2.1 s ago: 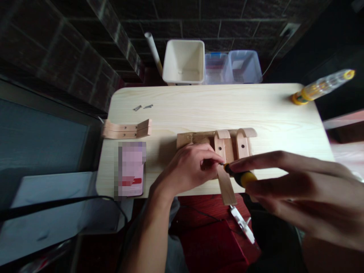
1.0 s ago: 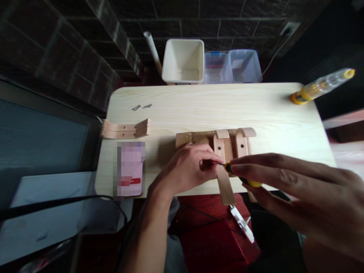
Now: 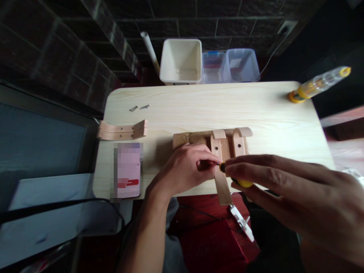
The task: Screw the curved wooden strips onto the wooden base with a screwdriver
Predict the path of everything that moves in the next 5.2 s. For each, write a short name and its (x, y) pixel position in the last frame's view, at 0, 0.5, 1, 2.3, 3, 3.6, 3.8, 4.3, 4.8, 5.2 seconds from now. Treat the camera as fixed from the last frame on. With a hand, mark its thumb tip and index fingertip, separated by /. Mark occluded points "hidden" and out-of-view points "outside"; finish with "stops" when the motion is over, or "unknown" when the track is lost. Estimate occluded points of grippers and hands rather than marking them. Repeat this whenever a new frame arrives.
yellow and black screwdriver: (238, 177) (236, 179) (237, 177) (238, 178) (236, 176) (236, 179) (225, 170) (234, 174) (232, 177) (231, 176)
right hand: (257, 196)/(236, 162) (251, 194)/(228, 175) (251, 194)/(231, 173) (245, 192)/(224, 176) (244, 189)/(227, 174) (244, 194)/(226, 182) (242, 197)/(228, 185) (247, 191)/(229, 176) (240, 194)/(223, 178) (239, 191)/(226, 175)

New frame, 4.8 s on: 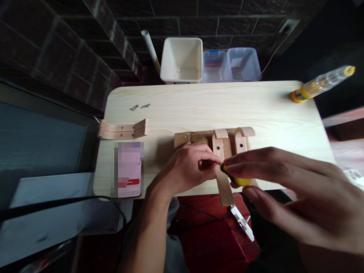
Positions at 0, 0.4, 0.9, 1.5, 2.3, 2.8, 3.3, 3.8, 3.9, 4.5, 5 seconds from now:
yellow and black screwdriver: (237, 177) (236, 176) (233, 170) (235, 173) (231, 169) (234, 170) (237, 171) (234, 174) (234, 174) (233, 169) (231, 172)
right hand: (244, 195)/(227, 178) (243, 192)/(230, 175) (255, 185)/(233, 176) (249, 187)/(231, 175) (250, 183)/(232, 177) (247, 185)/(236, 174) (252, 186)/(243, 179) (248, 195)/(239, 184) (246, 192)/(241, 183) (251, 180)/(234, 178) (252, 188)/(240, 185)

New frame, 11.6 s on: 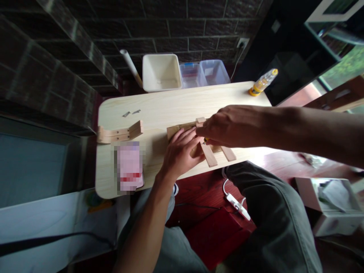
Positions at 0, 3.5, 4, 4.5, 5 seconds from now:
left hand: (204, 152)/(205, 139) (200, 143)/(204, 144) stops

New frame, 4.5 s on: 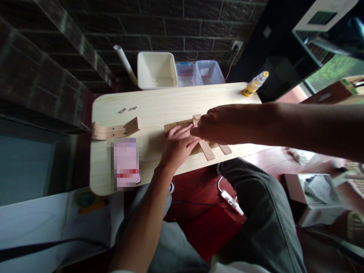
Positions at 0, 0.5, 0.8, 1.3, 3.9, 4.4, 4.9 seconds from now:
right hand: (210, 128)/(206, 135) (208, 127)/(208, 135) (208, 128)/(208, 134) (207, 134)/(204, 140) (210, 132)/(207, 137) (208, 129)/(207, 134) (209, 132)/(207, 134)

